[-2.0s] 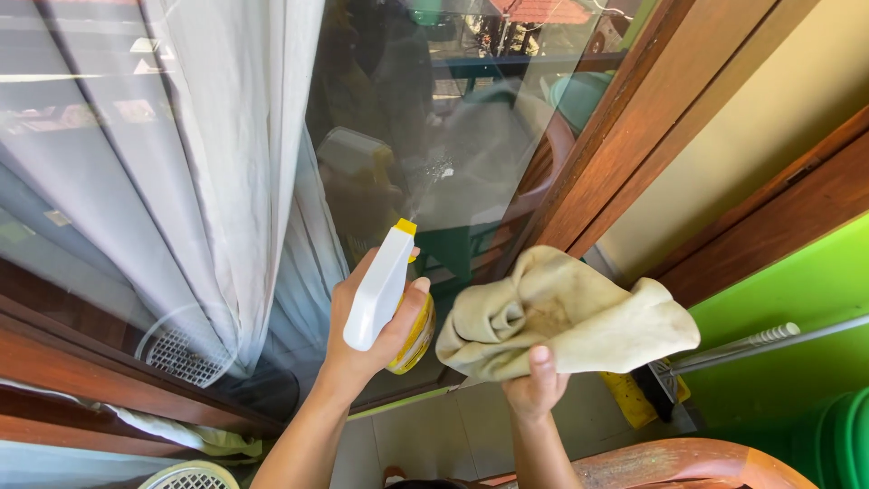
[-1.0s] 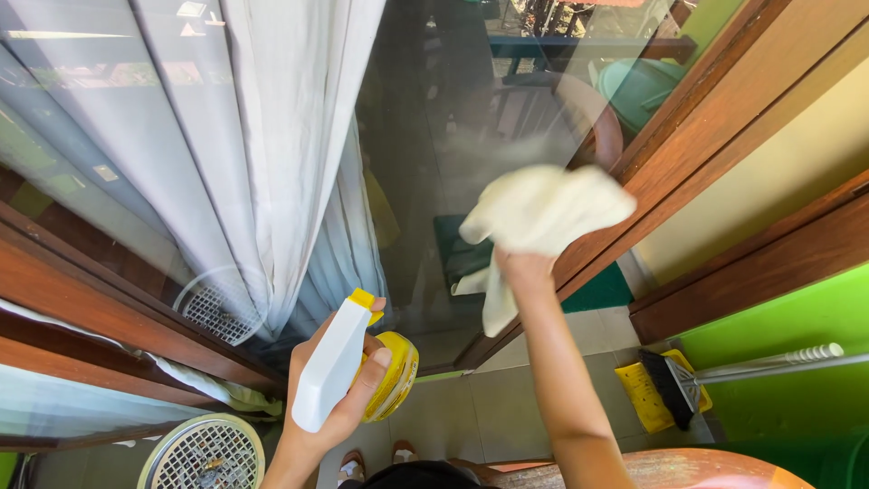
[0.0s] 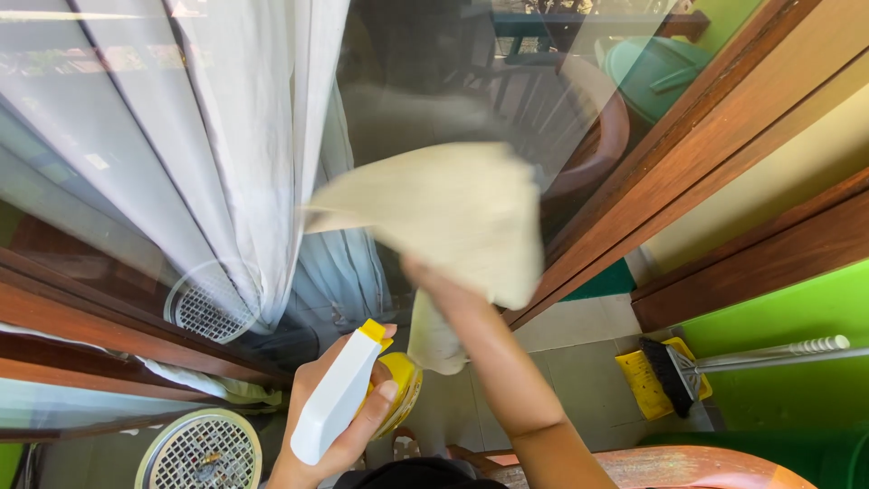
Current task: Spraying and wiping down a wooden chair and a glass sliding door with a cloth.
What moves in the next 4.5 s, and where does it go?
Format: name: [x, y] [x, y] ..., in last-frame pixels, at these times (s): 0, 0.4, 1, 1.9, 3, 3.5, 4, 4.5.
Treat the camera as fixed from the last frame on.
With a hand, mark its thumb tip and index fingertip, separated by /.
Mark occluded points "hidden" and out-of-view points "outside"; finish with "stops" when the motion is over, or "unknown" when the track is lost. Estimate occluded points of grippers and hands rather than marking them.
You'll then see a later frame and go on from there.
yellow spray bottle with white head: [354, 391] [353, 387] [359, 392] [413, 390] [414, 416] [375, 414] [365, 405] [371, 370]
cream cleaning cloth: [448, 224] [493, 267] [455, 228] [582, 346] [521, 297] [508, 217] [549, 215] [532, 254]
left hand: [388, 389]/[393, 334] [388, 387]/[393, 332] [393, 391]/[397, 337] [435, 408]/[442, 399] [442, 424]/[473, 374] [397, 426]/[426, 366] [395, 418]/[421, 361] [400, 376]/[428, 328]
right hand: [468, 212]/[454, 177] [513, 243]/[491, 211] [502, 215]/[479, 190] [575, 378]/[548, 352] [561, 315]/[578, 282] [464, 245]/[487, 213] [505, 213]/[555, 183] [505, 258]/[517, 247]

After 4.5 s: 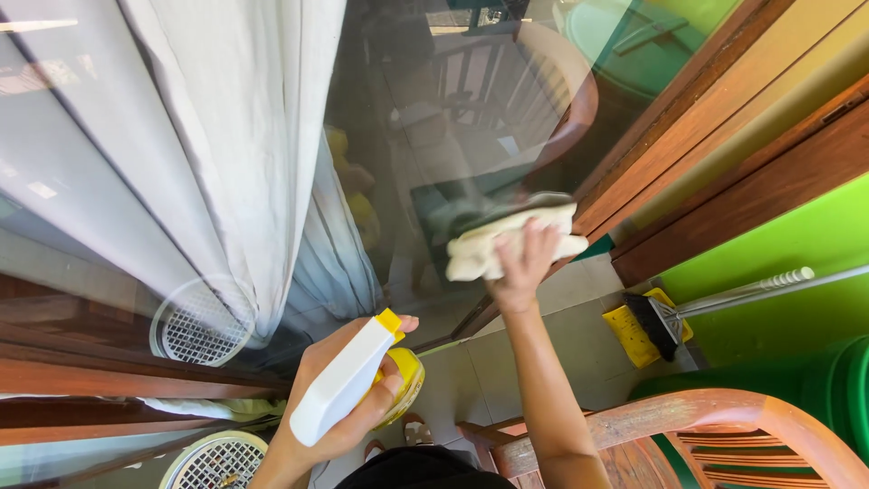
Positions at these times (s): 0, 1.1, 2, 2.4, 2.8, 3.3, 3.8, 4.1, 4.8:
yellow spray bottle with white head: [360, 379] [306, 409] [289, 412] [297, 416] [291, 415] [295, 409] [293, 416] [286, 419] [275, 427]
cream cleaning cloth: [513, 242] [389, 252] [458, 264] [444, 245] [527, 232] [452, 268] [414, 226] [439, 263] [424, 270]
left hand: [390, 381]/[414, 329] [337, 402]/[331, 327] [322, 409]/[317, 342] [326, 421]/[326, 352] [323, 417]/[324, 352] [327, 410]/[332, 349] [327, 416]/[331, 353] [319, 418]/[323, 355] [307, 426]/[311, 363]
right hand: [487, 248]/[497, 237] [331, 260]/[319, 257] [436, 263]/[435, 262] [405, 251]/[425, 243] [525, 212]/[556, 225] [426, 270]/[423, 271] [384, 248]/[391, 223] [396, 272]/[397, 270] [391, 279]/[384, 275]

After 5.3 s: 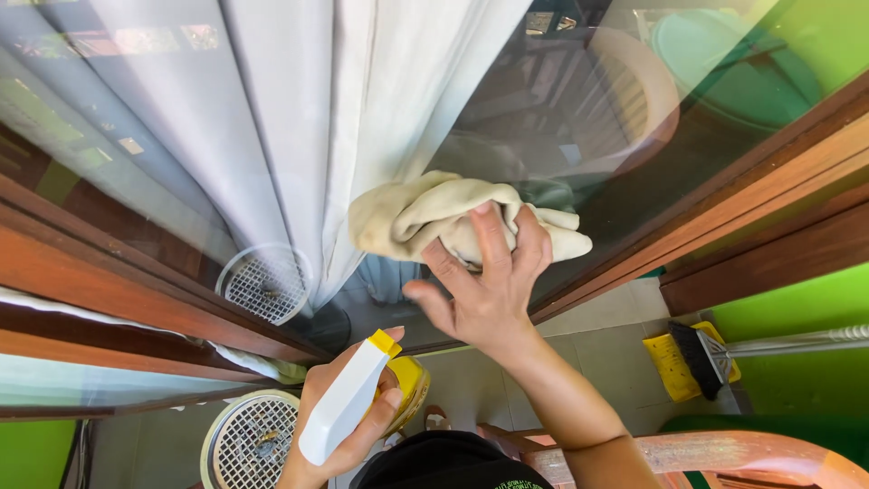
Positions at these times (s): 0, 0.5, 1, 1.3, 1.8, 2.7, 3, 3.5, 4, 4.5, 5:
yellow spray bottle with white head: [363, 397] [378, 396] [376, 389] [389, 382] [394, 383] [367, 388] [366, 386] [352, 390] [341, 394] [315, 402] [304, 405]
cream cleaning cloth: [459, 221] [475, 241] [636, 200] [495, 274] [502, 211] [464, 263] [668, 185] [460, 268] [347, 234] [442, 202] [384, 279]
left hand: [394, 398]/[402, 338] [404, 403]/[417, 342] [405, 399]/[413, 341] [415, 395]/[419, 334] [419, 395]/[426, 337] [394, 394]/[406, 332] [397, 391]/[404, 331] [380, 394]/[389, 333] [376, 395]/[380, 336] [352, 399]/[349, 340] [340, 402]/[338, 338]
right hand: [403, 283]/[422, 235] [444, 225]/[440, 226] [601, 225]/[655, 208] [471, 278]/[476, 274] [490, 210]/[524, 198] [445, 271]/[442, 262] [650, 194]/[693, 172] [443, 272]/[462, 275] [306, 242]/[340, 234] [442, 218]/[439, 187] [364, 284]/[352, 280]

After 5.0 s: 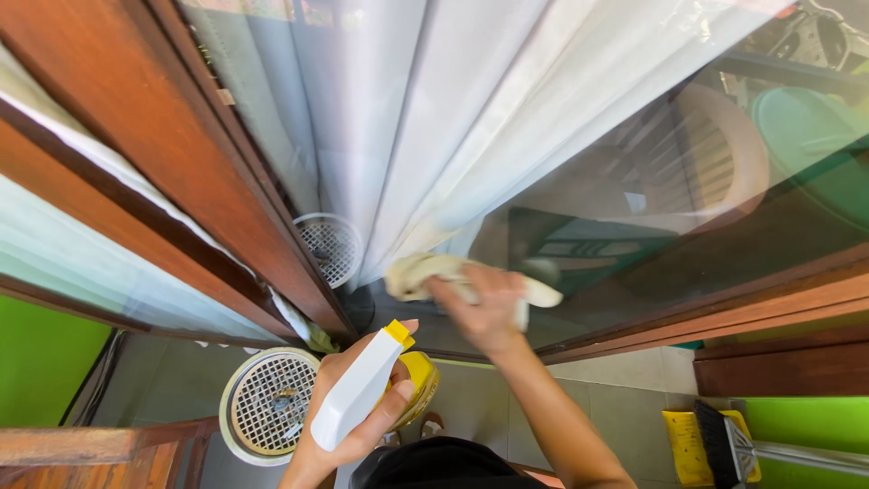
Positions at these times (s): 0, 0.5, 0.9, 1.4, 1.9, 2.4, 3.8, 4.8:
yellow spray bottle with white head: [372, 386] [370, 387] [373, 382] [392, 378] [400, 375] [398, 375] [421, 363] [427, 363]
cream cleaning cloth: [459, 283] [407, 232] [560, 261] [516, 280] [505, 225] [751, 247] [750, 255] [540, 282]
left hand: [404, 392]/[417, 330] [398, 394]/[414, 336] [402, 389]/[415, 333] [418, 390]/[435, 333] [427, 385]/[441, 325] [424, 387]/[436, 324] [442, 378]/[447, 323] [451, 379]/[465, 322]
right hand: [437, 281]/[430, 275] [369, 225]/[361, 215] [557, 278]/[568, 253] [503, 279]/[510, 282] [482, 227]/[497, 219] [728, 255]/[800, 233] [712, 263]/[789, 250] [530, 279]/[537, 285]

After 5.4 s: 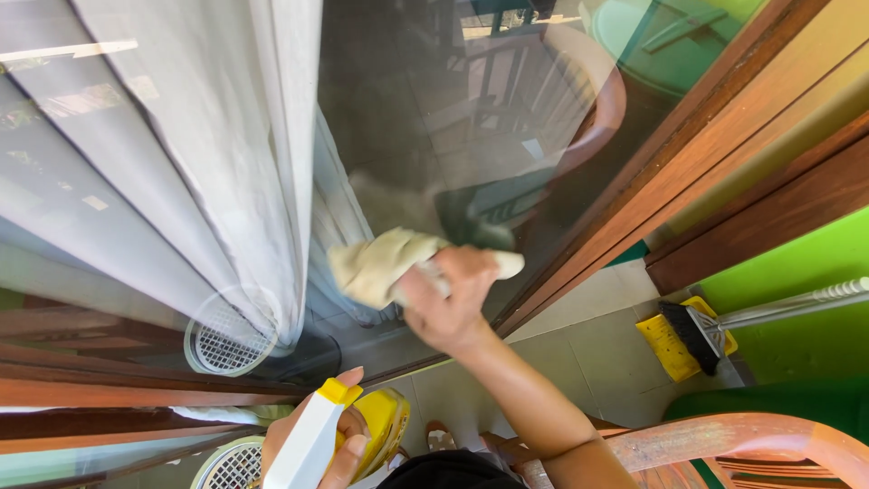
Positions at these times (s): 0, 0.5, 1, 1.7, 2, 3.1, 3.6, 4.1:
yellow spray bottle with white head: [330, 437] [317, 439] stops
cream cleaning cloth: [407, 265] [542, 220] [473, 275] [477, 275] [533, 204] [487, 267] [402, 281] [509, 215]
left hand: [357, 444]/[355, 378] [352, 448]/[341, 377] [342, 438]/[335, 370] [354, 434]/[345, 370] [353, 438]/[348, 378] [341, 436]/[339, 375] stops
right hand: [402, 270]/[396, 265] [545, 227]/[565, 199] [485, 279]/[504, 272] [482, 271]/[484, 270] [517, 224]/[539, 190] [479, 264]/[497, 255] [398, 280]/[402, 275] [498, 238]/[528, 214]

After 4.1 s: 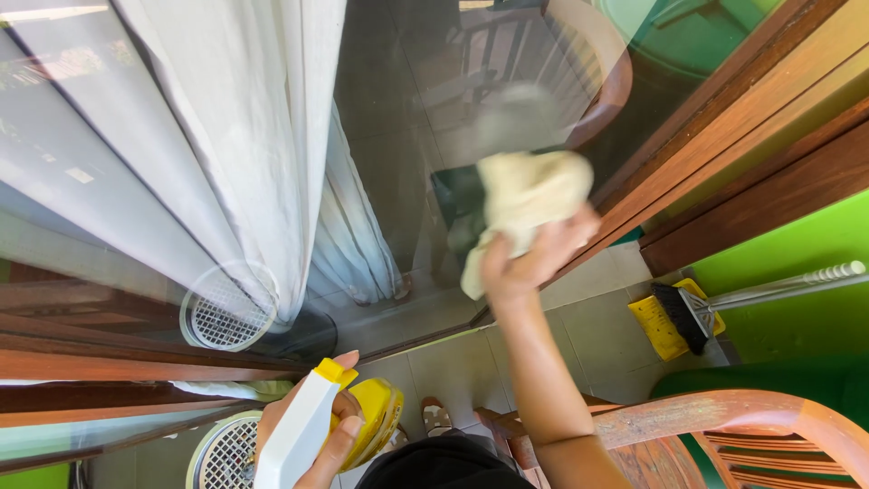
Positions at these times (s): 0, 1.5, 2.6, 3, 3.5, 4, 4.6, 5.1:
yellow spray bottle with white head: [322, 424] [321, 423] [291, 432] [296, 436] [286, 441] [283, 445] [303, 427] [325, 412]
cream cleaning cloth: [527, 204] [404, 244] [487, 247] [337, 262] [439, 191] [446, 271] [423, 271] [423, 228]
left hand: [354, 428]/[352, 364] [348, 424]/[350, 361] [322, 431]/[324, 399] [328, 431]/[327, 370] [318, 437]/[316, 381] [317, 443]/[314, 383] [331, 422]/[329, 362] [352, 415]/[349, 349]
right hand: [513, 227]/[549, 203] [412, 245]/[421, 240] [488, 248]/[506, 230] [330, 263]/[326, 259] [444, 217]/[456, 170] [446, 276]/[451, 259] [420, 271]/[426, 269] [423, 242]/[435, 231]

